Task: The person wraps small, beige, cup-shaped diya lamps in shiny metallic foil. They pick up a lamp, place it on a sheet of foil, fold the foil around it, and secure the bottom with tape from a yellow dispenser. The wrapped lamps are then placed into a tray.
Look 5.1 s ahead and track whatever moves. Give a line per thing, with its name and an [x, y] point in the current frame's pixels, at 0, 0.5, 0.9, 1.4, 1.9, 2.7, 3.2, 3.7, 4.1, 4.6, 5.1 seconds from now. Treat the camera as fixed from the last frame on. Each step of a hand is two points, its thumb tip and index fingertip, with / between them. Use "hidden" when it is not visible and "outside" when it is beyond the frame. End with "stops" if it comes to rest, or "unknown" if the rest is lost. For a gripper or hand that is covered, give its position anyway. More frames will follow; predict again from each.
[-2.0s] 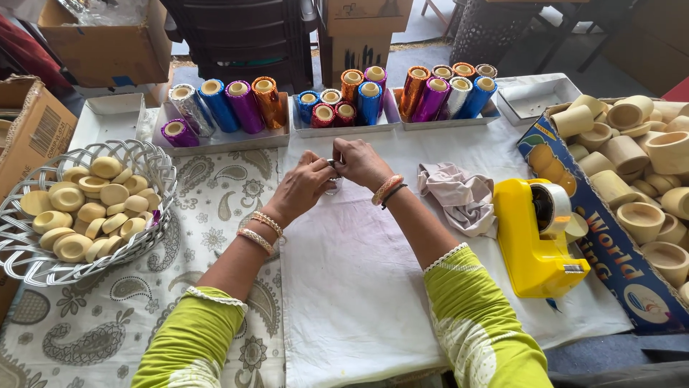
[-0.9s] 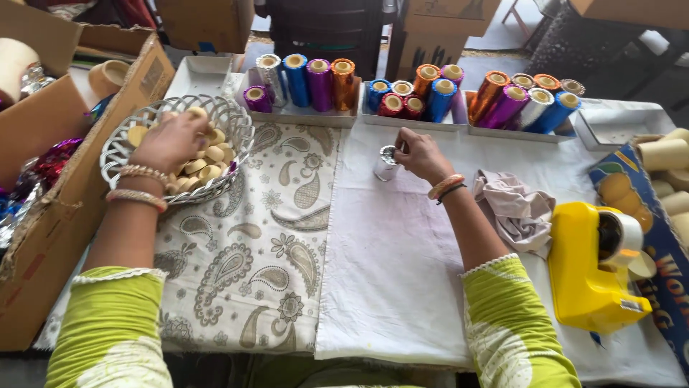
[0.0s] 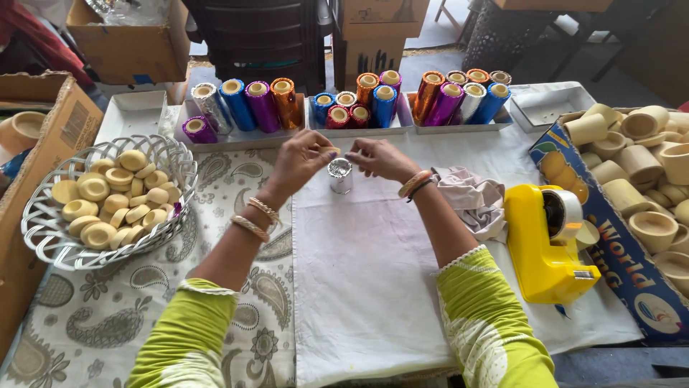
silver foil-wrapped cup lamp: [340, 176] [340, 176] [340, 176] [340, 176] [340, 176] [344, 179] [337, 171] [273, 123] [222, 114] [220, 118] [219, 123]
small round beige lid: hidden [342, 157] [326, 153] [331, 149] [343, 165] [345, 169] [339, 167] [272, 117] [220, 108] [218, 112] [217, 118]
pale pink wiping cloth: [472, 202] [431, 184] [381, 193] [418, 188] [469, 188] stops
left hand: [335, 154]/[332, 149] [350, 168]/[339, 141] [352, 158]/[325, 129] [340, 163]/[332, 143] [339, 175]/[339, 168] [334, 182]/[342, 176] [349, 182]/[341, 155] [285, 131]/[266, 110] [233, 119]/[203, 98] [219, 119]/[208, 99] [208, 98]/[204, 87]
right hand: [345, 157]/[354, 161] [401, 157]/[404, 151] [338, 161]/[334, 148] [420, 147]/[419, 141] [352, 150]/[350, 146] [344, 166]/[347, 162] [344, 165]/[348, 155] [362, 143]/[360, 155] [360, 146]/[359, 156] stops

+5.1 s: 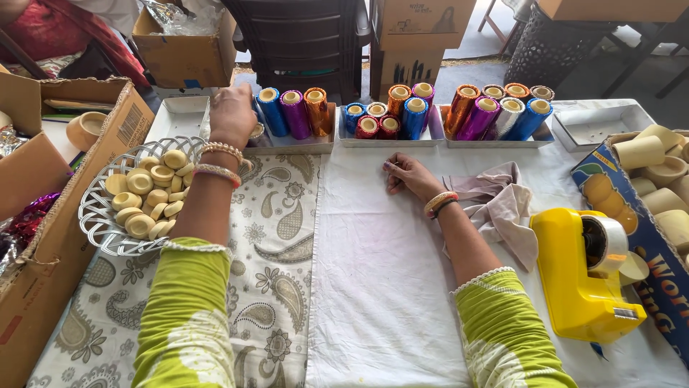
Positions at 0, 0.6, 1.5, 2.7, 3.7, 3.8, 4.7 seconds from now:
pale pink wiping cloth: [497, 208] [497, 208] [497, 208] [400, 214] [369, 210] [385, 203] [380, 248]
beige cup-shaped lamp: hidden hidden hidden [348, 222] [357, 239] [356, 222] [353, 224]
left hand: [247, 108]/[245, 98] [344, 251]/[347, 233] [365, 236]/[362, 223] [367, 235]/[357, 205] [376, 256]/[364, 193] [371, 236]/[360, 184] [373, 242]/[362, 201]
right hand: [385, 162]/[386, 170] [399, 173]/[407, 167] unknown

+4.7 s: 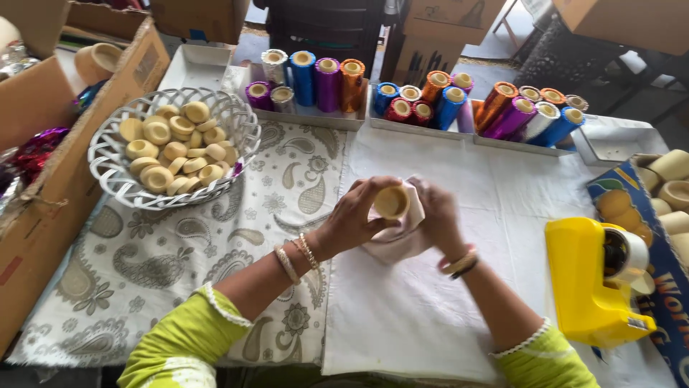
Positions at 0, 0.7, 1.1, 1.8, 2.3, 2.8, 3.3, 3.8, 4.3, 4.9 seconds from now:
pale pink wiping cloth: [404, 232] [451, 212] stops
beige cup-shaped lamp: [390, 204] [375, 196] stops
red foil sheet: [38, 154] [38, 154] [38, 154] [38, 154] [48, 152] [57, 150] [74, 146] [73, 132] [102, 116] [106, 182]
small purple foil sheet: hidden hidden hidden hidden hidden hidden [31, 132] [31, 132] [43, 114] [44, 127]
left hand: [400, 224]/[399, 183] [336, 210]/[329, 188] [25, 173]/[23, 172] outside/[1, 144] [33, 142]/[43, 143] [49, 161]/[26, 137] [35, 186]/[32, 165] [52, 193]/[23, 168] [10, 175]/[32, 130] [48, 181]/[59, 169]
right hand: [423, 194]/[417, 186] [489, 172]/[500, 167] [448, 157]/[454, 156] [191, 182]/[192, 171] [77, 149]/[67, 144] [61, 163]/[51, 143] [87, 136]/[103, 128] [91, 124]/[88, 115] [119, 102]/[113, 102] [129, 192]/[117, 180]

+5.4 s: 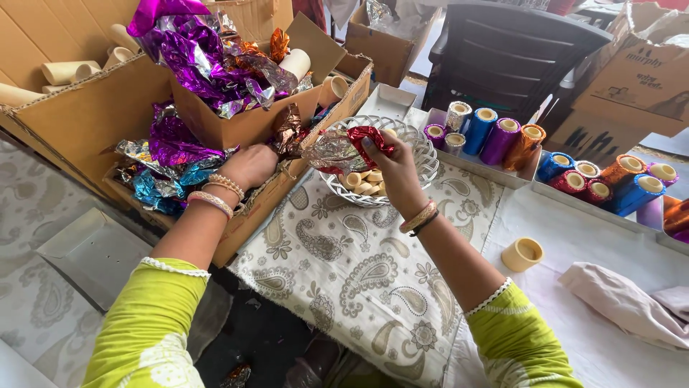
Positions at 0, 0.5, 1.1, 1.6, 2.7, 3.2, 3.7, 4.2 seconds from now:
red foil sheet: [347, 149] [345, 152] [320, 181] [277, 213] [429, 275] [461, 261] [456, 270] [449, 281]
copper and silver foil sheet: [286, 131] [286, 131] [286, 131] [328, 129] [560, 224] [620, 258] [602, 262] [599, 281]
left hand: [264, 161]/[266, 165] [285, 155]/[297, 133] [280, 144]/[279, 136] [285, 151]/[293, 137] [444, 244]/[460, 221] [488, 245]/[511, 239] [496, 253]/[498, 254] [491, 261]/[511, 243]
right hand: [364, 144]/[358, 139] [365, 147]/[362, 143] [354, 191]/[348, 177] [317, 144]/[325, 111] [549, 209]/[564, 200] [644, 244]/[653, 246] [632, 241]/[630, 239] [609, 247]/[613, 248]

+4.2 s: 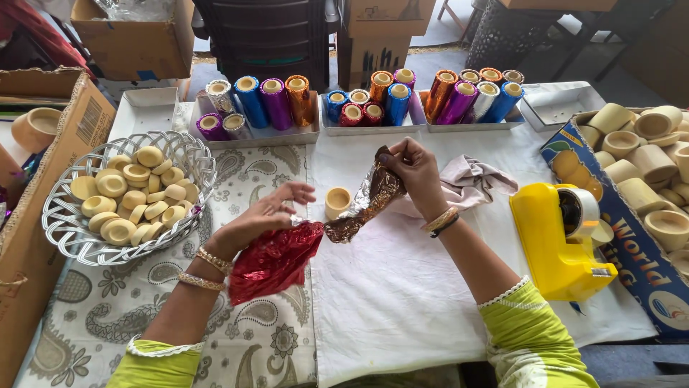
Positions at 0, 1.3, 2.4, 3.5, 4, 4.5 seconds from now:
red foil sheet: [274, 261] [293, 256] [301, 258] [322, 207] [357, 171] [351, 187]
copper and silver foil sheet: [368, 198] [344, 210] [351, 217] [309, 146] [260, 180] [229, 194]
left hand: [297, 223]/[313, 194] [315, 234]/[318, 209] [328, 231]/[332, 226] [320, 174]/[323, 171] [252, 186]/[258, 155] [209, 207]/[210, 162]
right hand: [384, 157]/[388, 155] [349, 209]/[338, 202] [349, 209]/[343, 196] [335, 170]/[337, 153] [367, 157]/[366, 141] [351, 165]/[352, 158]

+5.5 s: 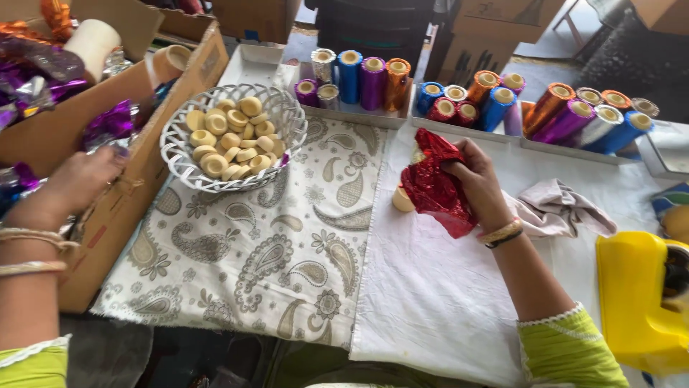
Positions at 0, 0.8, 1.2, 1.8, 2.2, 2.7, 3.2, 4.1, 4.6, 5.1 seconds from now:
red foil sheet: [438, 185] [426, 179] [431, 180] [428, 181] [429, 179] [433, 183] [432, 183] [426, 188] stops
small purple foil sheet: [110, 125] [105, 114] [117, 120] [111, 124] [96, 117] [102, 108] [116, 140] [106, 142] stops
large purple foil sheet: hidden hidden hidden hidden hidden outside outside outside outside [64, 171]
left hand: [118, 165]/[110, 163] [128, 152]/[99, 152] [145, 151]/[111, 145] [139, 137]/[129, 136] [124, 143]/[107, 142] [115, 136]/[106, 134] [106, 147]/[107, 139] [133, 169]/[112, 181] [85, 171]/[72, 177] [45, 138]/[30, 142]
right hand: [444, 162]/[445, 155] [433, 164]/[434, 157] [437, 165]/[437, 160] [435, 167]/[434, 160] [437, 164]/[436, 157] [440, 166]/[438, 158] [439, 167]/[438, 160] [431, 171]/[430, 164] stops

